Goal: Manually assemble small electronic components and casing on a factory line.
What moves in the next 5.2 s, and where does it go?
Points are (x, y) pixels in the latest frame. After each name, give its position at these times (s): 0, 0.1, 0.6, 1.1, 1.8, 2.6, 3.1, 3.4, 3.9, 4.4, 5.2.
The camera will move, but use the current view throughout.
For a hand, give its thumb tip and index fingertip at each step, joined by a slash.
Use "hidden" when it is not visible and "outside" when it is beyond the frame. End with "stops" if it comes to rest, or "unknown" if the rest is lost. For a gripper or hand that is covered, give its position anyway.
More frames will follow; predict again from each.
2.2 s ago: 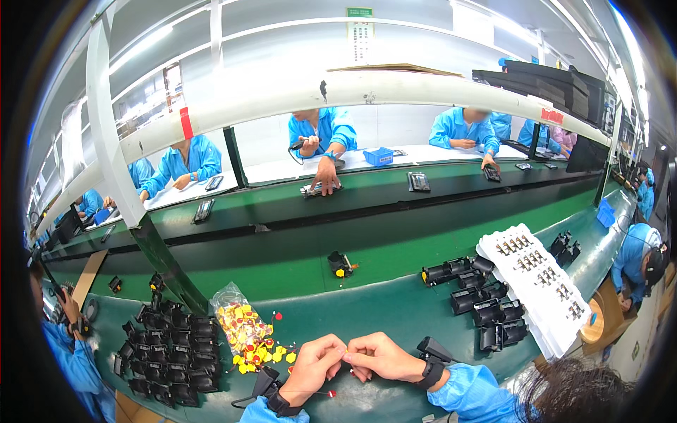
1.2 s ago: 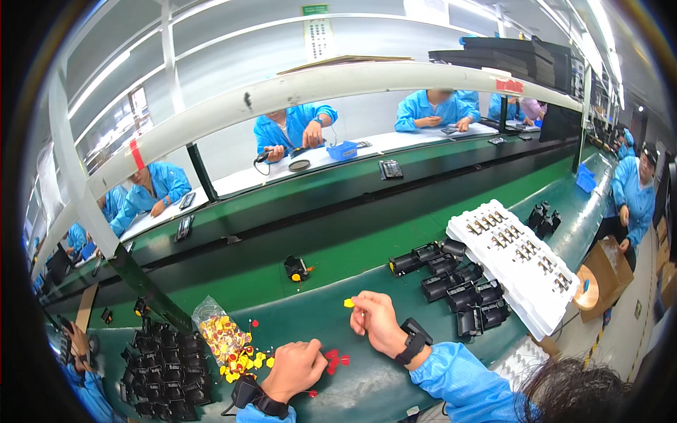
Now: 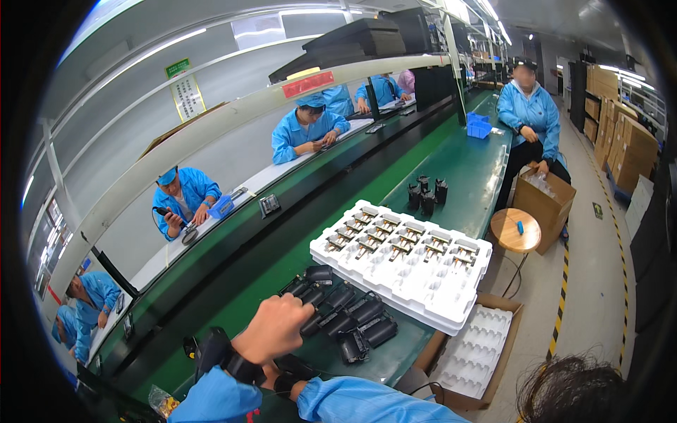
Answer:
black plastic housing: (293, 288) (293, 288) (275, 306) (220, 323) (224, 370) stops
black plastic housing: (311, 323) (311, 323) (311, 323) (311, 323) (311, 323) (242, 369) (244, 400) (228, 393) (232, 400) (223, 394) (230, 395)
small yellow cap: hidden hidden hidden hidden (251, 336) (229, 339) (231, 375) (233, 354) (236, 398) (238, 402) (238, 395)
left hand: (290, 329)/(296, 323) (287, 321)/(295, 313) (257, 318)/(270, 307) (229, 334)/(225, 332) (278, 352)/(276, 345) (248, 396)/(251, 385) (254, 400)/(259, 393) (244, 397)/(243, 396) (247, 402)/(241, 402) (229, 398)/(236, 406) (225, 391)/(234, 390)
right hand: (236, 370)/(235, 359) (237, 369)/(234, 358) (235, 365)/(237, 360) (238, 352)/(246, 357) (259, 340)/(260, 343) (233, 337)/(234, 346) (234, 371)/(236, 376) (238, 357)/(239, 359) (239, 397)/(243, 399) (234, 394)/(226, 382) (236, 387)/(234, 383)

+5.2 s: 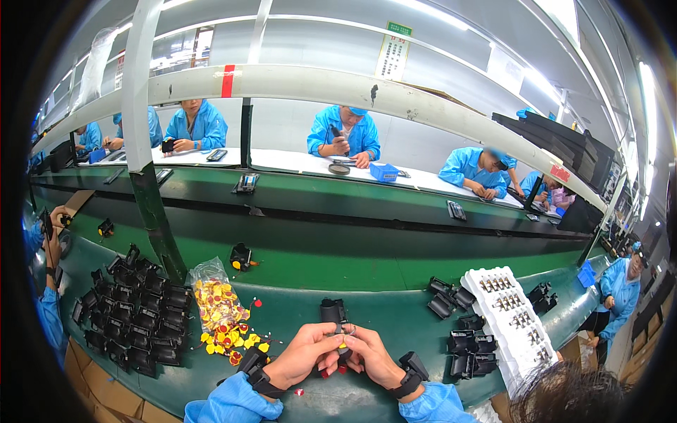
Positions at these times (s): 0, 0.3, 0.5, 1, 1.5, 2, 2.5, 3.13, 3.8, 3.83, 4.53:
black plastic housing: (340, 343) (340, 338) (347, 337) (346, 340) (331, 327) (316, 326) (330, 336) (334, 351) (336, 354) (336, 352) (343, 344)
small yellow cap: (343, 346) (341, 347) (338, 347) (329, 348) hidden hidden hidden hidden hidden hidden hidden
small metal mechanism with ribbon cable: hidden hidden hidden hidden hidden (485, 283) (347, 330) (351, 344) (351, 345) (353, 344) (354, 339)
left hand: (343, 337)/(350, 341) (342, 340)/(346, 343) (345, 338)/(352, 340) (333, 331)/(342, 338) (331, 327)/(335, 328) (325, 327)/(327, 325) (336, 339)/(329, 338) (342, 343)/(337, 343) (347, 352)/(340, 340) (351, 355)/(343, 336) (354, 366)/(339, 323)
right hand: (345, 338)/(335, 330) (342, 340)/(339, 328) (347, 336)/(345, 325) (344, 354)/(351, 316) (496, 306)/(501, 302) (477, 290)/(478, 298) (345, 343)/(354, 352) (345, 350)/(338, 351) (348, 352)/(357, 360) (349, 350)/(359, 359) (351, 340)/(348, 354)

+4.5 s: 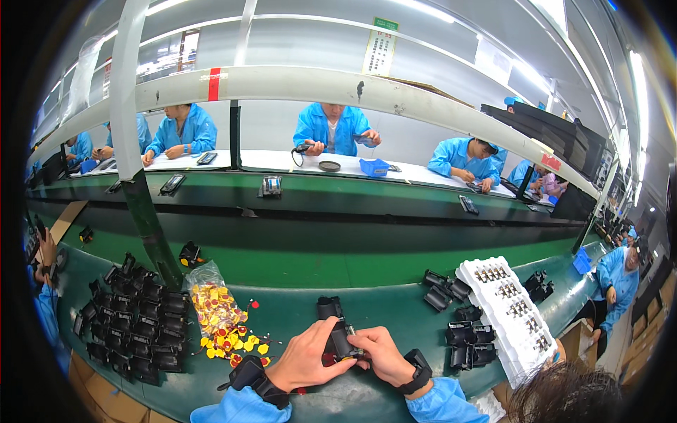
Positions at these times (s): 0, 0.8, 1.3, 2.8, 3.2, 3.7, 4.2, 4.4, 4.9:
black plastic housing: (329, 308) (329, 308) (329, 308) (329, 308) (327, 311) (326, 326) (320, 321) (313, 316) (321, 331)
black plastic housing: (342, 342) (342, 349) (384, 274) (339, 266) stops
small metal mechanism with ribbon cable: (352, 335) (346, 335) (393, 277) hidden hidden hidden hidden hidden hidden
small metal mechanism with ribbon cable: hidden hidden hidden hidden hidden hidden (498, 289) (417, 309) (363, 310)
left hand: (353, 362)/(336, 320) (353, 362)/(338, 325) (347, 342)/(325, 309) (268, 308)/(269, 314) (322, 339)/(324, 318) (326, 342)/(322, 328) (328, 342)/(320, 335) (325, 340)/(318, 335) (319, 324)/(298, 327)
right hand: (349, 337)/(347, 351) (350, 338)/(351, 354) (384, 280)/(389, 294) (358, 313)/(362, 322) (429, 340)/(431, 346) (508, 311)/(516, 307) (491, 293)/(494, 297) (414, 310)/(415, 315) (360, 310)/(362, 320)

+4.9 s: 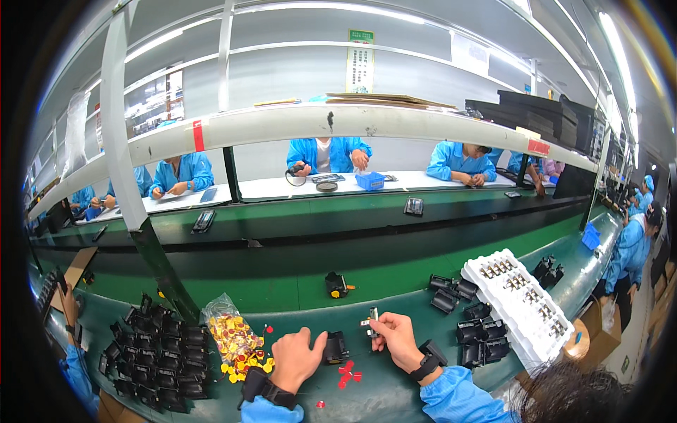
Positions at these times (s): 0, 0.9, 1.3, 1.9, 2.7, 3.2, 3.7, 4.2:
black plastic housing: (335, 347) (333, 354) (337, 355) (340, 356) (356, 282) stops
small metal mechanism with ribbon cable: (373, 323) (354, 346) (350, 347) (355, 346) hidden hidden hidden hidden
small yellow cap: hidden hidden hidden hidden hidden hidden (318, 358) (347, 347)
left hand: (332, 341)/(313, 346) (338, 354)/(332, 355) (341, 350)/(332, 352) (346, 350)/(339, 353) (310, 346)/(304, 352) (290, 371)/(282, 367) (319, 361)/(318, 356) (345, 354)/(343, 351)
right hand: (371, 323)/(373, 332) (357, 350)/(358, 350) (351, 357)/(355, 356) (351, 355)/(355, 356) (381, 272)/(388, 280) (373, 323)/(377, 333) (345, 348)/(349, 356) (354, 346)/(351, 358)

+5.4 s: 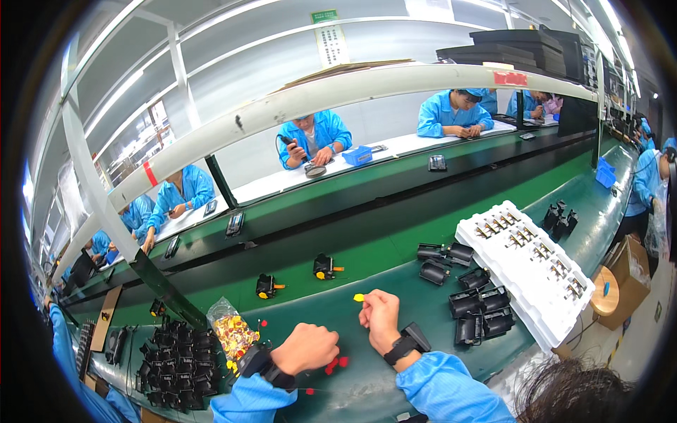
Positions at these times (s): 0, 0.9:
left hand: (332, 348)/(322, 345) (436, 281)/(428, 275)
right hand: (365, 295)/(366, 308) (337, 305)/(343, 294)

